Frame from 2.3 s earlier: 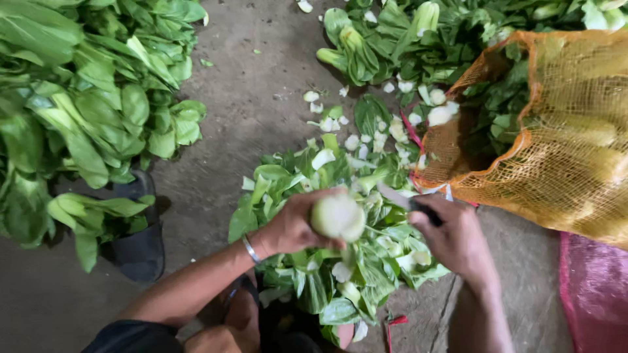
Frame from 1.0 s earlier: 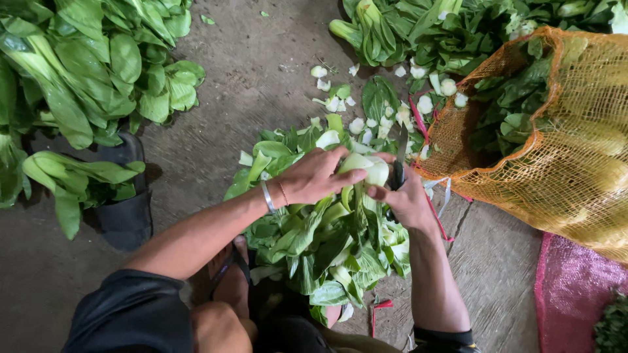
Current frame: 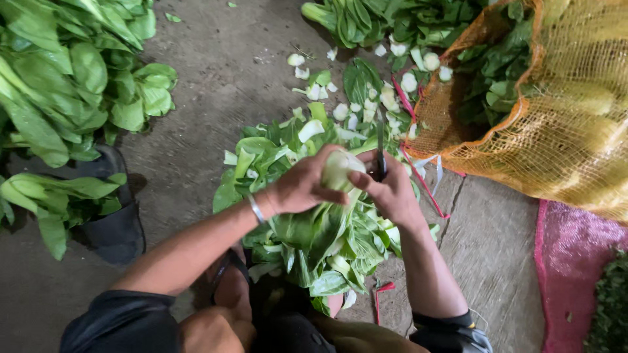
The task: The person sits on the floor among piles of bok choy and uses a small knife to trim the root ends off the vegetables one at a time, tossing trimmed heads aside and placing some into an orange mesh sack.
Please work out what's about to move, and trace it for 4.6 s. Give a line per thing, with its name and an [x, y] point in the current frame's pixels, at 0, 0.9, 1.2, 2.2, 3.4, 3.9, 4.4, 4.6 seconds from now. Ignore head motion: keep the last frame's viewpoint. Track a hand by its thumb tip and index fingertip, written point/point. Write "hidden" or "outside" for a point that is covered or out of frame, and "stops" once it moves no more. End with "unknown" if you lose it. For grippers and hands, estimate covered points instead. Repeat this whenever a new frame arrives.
small black-handled knife: [380, 149] [388, 181] [351, 183] [356, 187] hidden [409, 174] [403, 131] [451, 162]
bok choy head with a pale bulb: [339, 178] [314, 162] [324, 161] [322, 188] outside hidden hidden hidden
left hand: [346, 204]/[342, 154] [315, 186]/[324, 155] [329, 194]/[334, 152] [326, 215]/[336, 181] outside [234, 92]/[227, 93] [227, 103]/[217, 96] [219, 108]/[207, 99]
right hand: [351, 175]/[354, 164] [361, 202]/[364, 170] [348, 191]/[366, 180] [352, 187]/[372, 183] [383, 181]/[372, 193] [392, 181]/[392, 184] [409, 143]/[409, 138] [443, 132]/[449, 127]

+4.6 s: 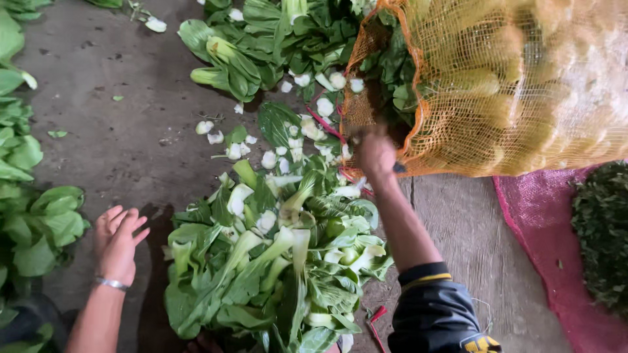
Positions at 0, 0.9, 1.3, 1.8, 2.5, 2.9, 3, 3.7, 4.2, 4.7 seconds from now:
small black-handled knife: [391, 166] [393, 109] [357, 120] [567, 262] [478, 299] [478, 313] [478, 318] outside [444, 291] hidden
bok choy head with a pale bulb: hidden hidden [270, 139] [277, 168] [290, 157] [268, 161] [270, 153] [317, 238] [394, 287] hidden
bunch of leafy bok choy: hidden [388, 76] [322, 161] [433, 242] [432, 264] [436, 307] [427, 291] stops
orange mesh sack: [496, 88] [494, 91] [430, 174] stops
left hand: [135, 207]/[122, 201] [163, 215]/[164, 209] [178, 222]/[178, 214] [205, 218]/[203, 210] [310, 168]/[303, 133] [317, 169]/[299, 152] [317, 167]/[304, 144] [317, 292]/[324, 207] outside/[378, 258] [275, 287]/[235, 221]
right hand: [372, 141]/[376, 134] [407, 109]/[403, 105] [334, 143]/[340, 130] [477, 246]/[493, 239] [447, 284]/[445, 283] [431, 336]/[454, 336] outside outside [385, 311]/[416, 265] [264, 224]/[264, 189]

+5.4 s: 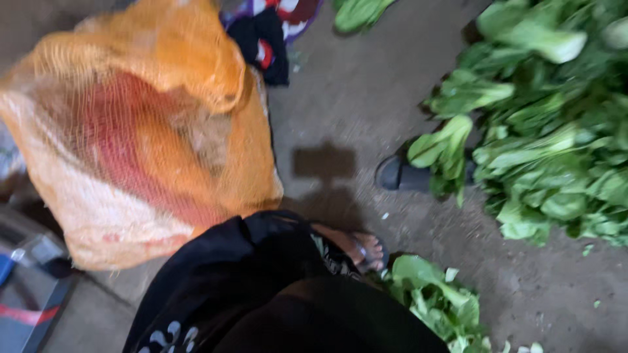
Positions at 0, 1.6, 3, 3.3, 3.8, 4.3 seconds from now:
left hand: [398, 276]/[405, 244] outside outside outside outside outside

